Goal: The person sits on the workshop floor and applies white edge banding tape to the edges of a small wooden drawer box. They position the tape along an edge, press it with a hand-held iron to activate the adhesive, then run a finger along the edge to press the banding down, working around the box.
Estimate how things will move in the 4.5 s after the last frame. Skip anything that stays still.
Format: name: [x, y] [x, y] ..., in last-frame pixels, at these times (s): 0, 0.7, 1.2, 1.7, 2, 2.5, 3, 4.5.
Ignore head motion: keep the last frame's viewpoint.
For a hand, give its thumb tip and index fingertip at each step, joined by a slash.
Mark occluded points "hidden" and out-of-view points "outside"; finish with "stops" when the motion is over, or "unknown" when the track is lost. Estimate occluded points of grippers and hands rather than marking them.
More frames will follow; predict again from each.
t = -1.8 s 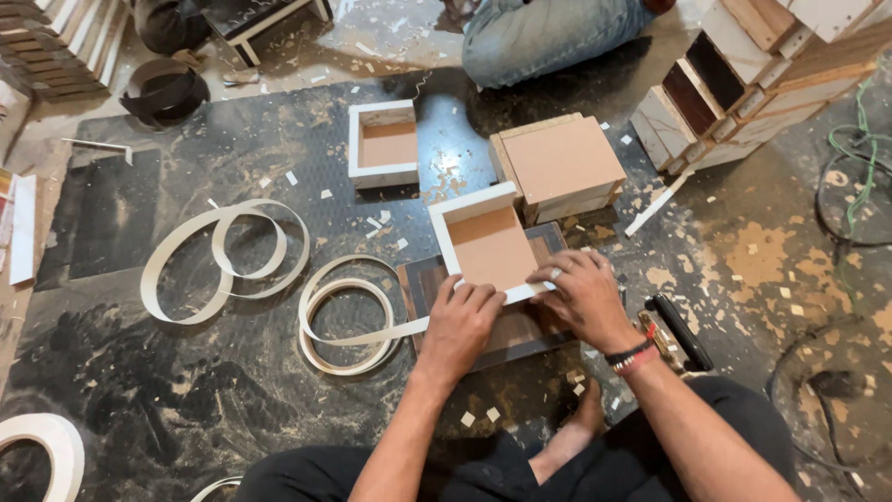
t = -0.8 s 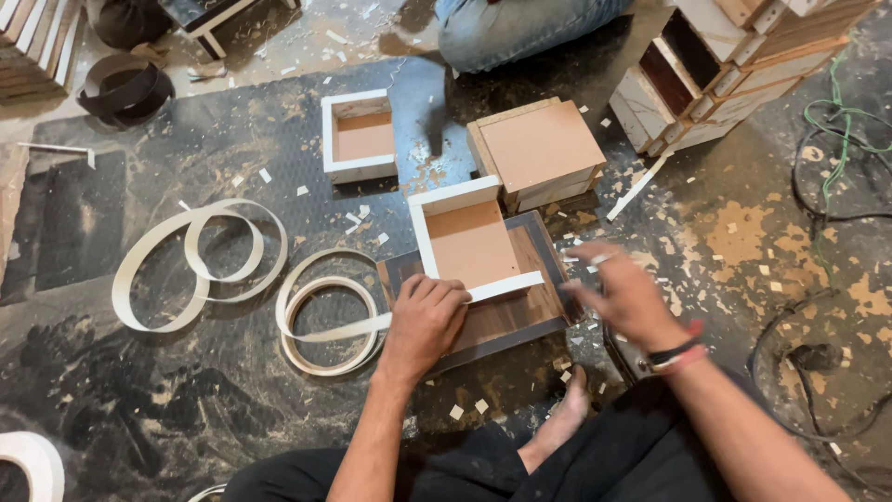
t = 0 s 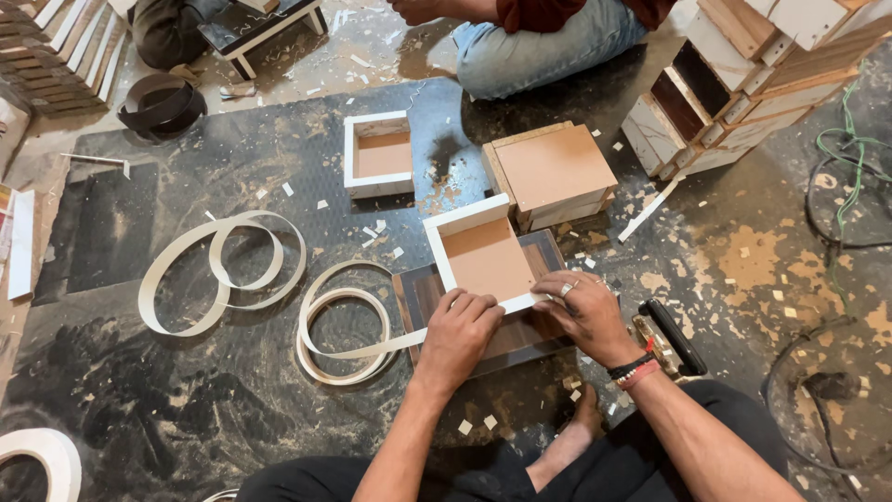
metal iron with black handle: [663, 342] [663, 342] [663, 342] [654, 345] [666, 322] [555, 308] [488, 321] [412, 360]
left hand: [497, 320]/[498, 310] [495, 320]/[500, 308] [497, 319]/[497, 312] [497, 319]/[498, 313] [496, 318]/[497, 312] [494, 318]/[499, 312] [484, 327]/[483, 313] [461, 314]/[460, 319]
right hand: [537, 306]/[537, 290] [541, 306]/[538, 285] [540, 306]/[542, 280] [643, 320]/[661, 327] [658, 286]/[676, 272] [572, 257]/[582, 238] [521, 263]/[536, 240] [483, 276]/[499, 251]

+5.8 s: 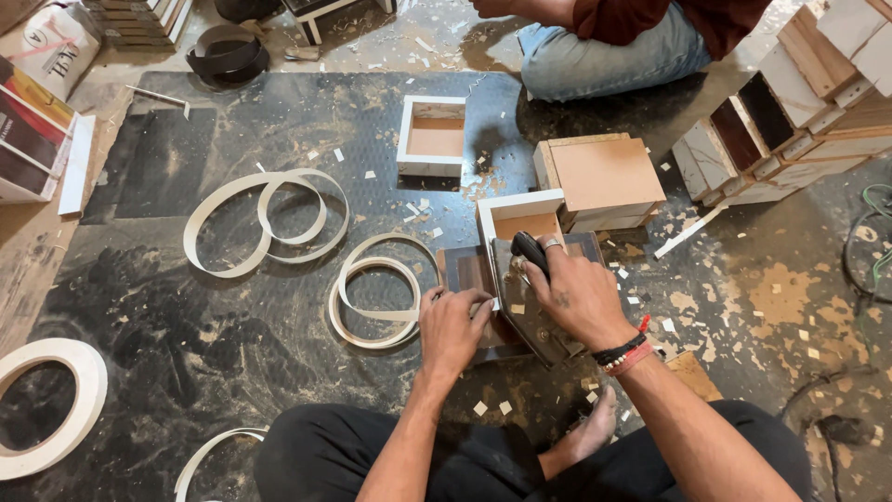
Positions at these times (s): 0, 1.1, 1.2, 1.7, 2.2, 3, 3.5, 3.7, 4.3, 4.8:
metal iron with black handle: [539, 296] [542, 296] [543, 295] [544, 294] [549, 295] [599, 293] [595, 293] [644, 291] [696, 359] [694, 353]
left hand: [489, 301]/[489, 300] [459, 303]/[456, 281] [454, 299]/[453, 277] [421, 266]/[454, 249] [395, 278]/[418, 266] [504, 311]/[502, 298] [503, 312]/[499, 298] [504, 311]/[501, 297] [564, 307]/[563, 278] [567, 309]/[568, 288]
right hand: [528, 264]/[546, 244] [529, 263]/[547, 246] [529, 265]/[548, 250] [528, 264]/[547, 252] [529, 266]/[552, 263] [577, 258]/[599, 255] [575, 262]/[597, 248] [627, 256]/[646, 237] [666, 340]/[669, 320] [654, 310]/[662, 295]

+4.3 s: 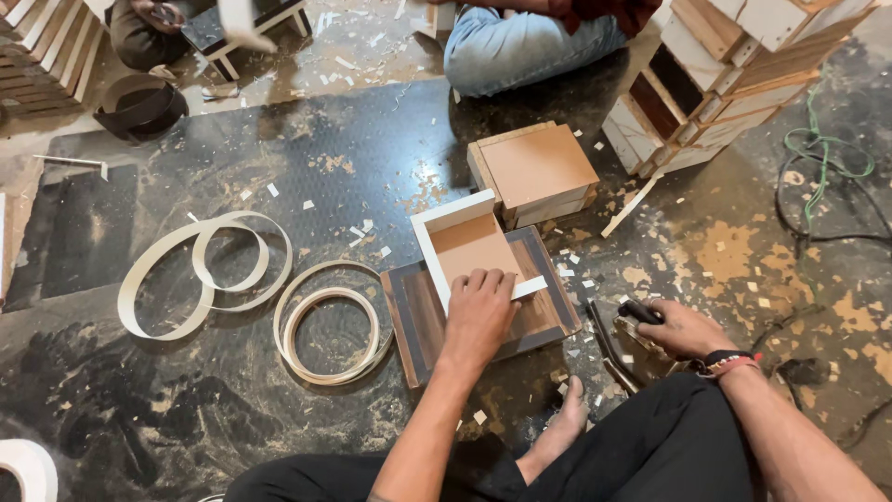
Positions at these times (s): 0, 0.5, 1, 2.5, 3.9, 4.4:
left hand: [517, 307]/[510, 278] [520, 308]/[517, 287] [471, 271]/[459, 241] [457, 286]/[442, 250] stops
right hand: [620, 320]/[622, 298] [603, 293]/[609, 276] [465, 255]/[480, 262] [496, 264]/[496, 262] [532, 284]/[530, 292] [548, 291]/[560, 290]

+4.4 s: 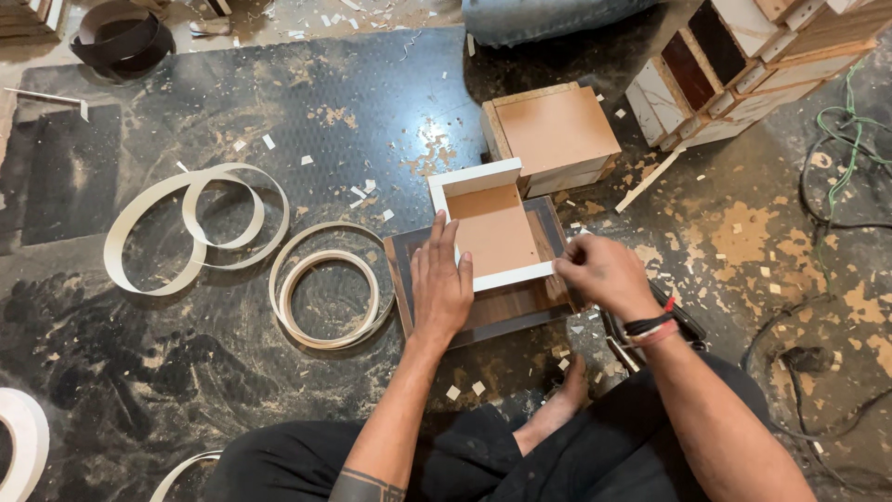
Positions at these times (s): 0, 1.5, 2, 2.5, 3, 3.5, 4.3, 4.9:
small white-edged wooden drawer box: [491, 229] [492, 230] [490, 227] [483, 226] [438, 176] [423, 133] stops
black power cord with connector: [810, 358] [810, 358] [810, 358] [810, 358] [810, 358] [810, 358] [789, 346] [718, 367]
left hand: [466, 256]/[451, 220] [468, 260]/[461, 225] [473, 259]/[475, 231] [492, 286]/[506, 263] [447, 234]/[452, 214] [499, 331]/[496, 289] stops
right hand: [558, 265]/[570, 264] [551, 258]/[553, 236] [540, 258]/[539, 264] [532, 265]/[532, 272] [523, 236]/[515, 229] [578, 247]/[576, 239] [769, 337]/[791, 334] [740, 371]/[732, 359]

